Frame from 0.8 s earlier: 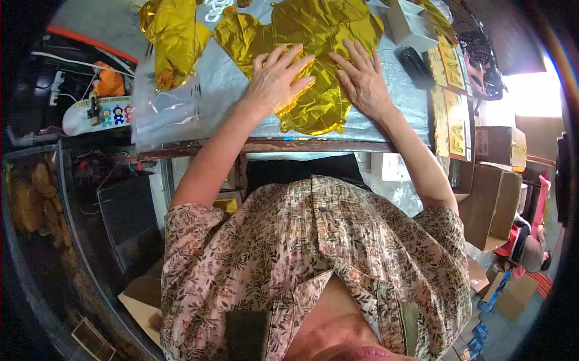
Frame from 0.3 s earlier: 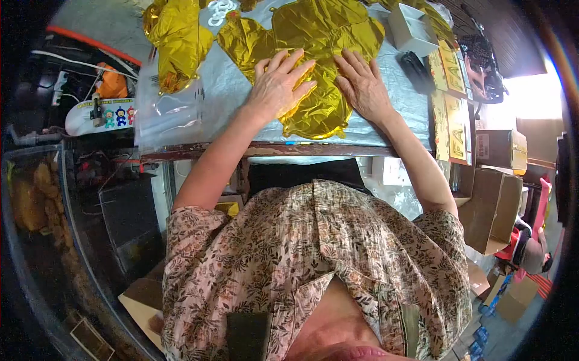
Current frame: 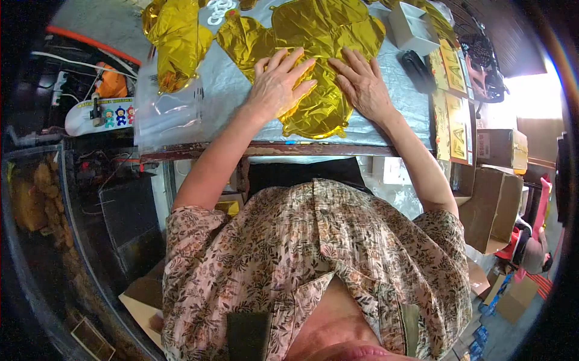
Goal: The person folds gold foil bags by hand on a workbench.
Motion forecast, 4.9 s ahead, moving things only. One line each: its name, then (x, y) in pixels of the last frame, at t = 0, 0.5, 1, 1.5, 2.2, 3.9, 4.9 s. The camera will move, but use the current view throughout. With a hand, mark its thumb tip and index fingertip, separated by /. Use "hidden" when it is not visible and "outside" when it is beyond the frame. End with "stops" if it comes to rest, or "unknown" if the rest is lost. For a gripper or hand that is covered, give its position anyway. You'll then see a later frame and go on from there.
gold foil balloon bag: (438, 20) (438, 20) (438, 20) (429, 10) (437, 21) hidden (388, 82)
left hand: (312, 84)/(312, 60) (310, 71)/(308, 46) (445, 33)/(442, 29) (451, 37)/(450, 35) (440, 22)/(431, 15) unknown
right hand: (340, 78)/(334, 57) (341, 79)/(336, 58) (423, 98)/(427, 72) (464, 104)/(466, 86) (454, 25)/(456, 18) unknown

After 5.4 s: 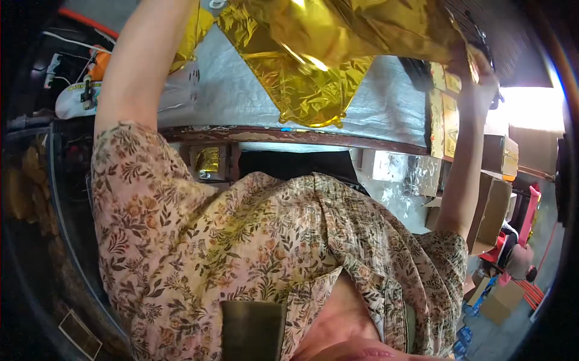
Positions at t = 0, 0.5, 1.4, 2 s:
gold foil balloon bag: (363, 52) (340, 36) (328, 30) (336, 17)

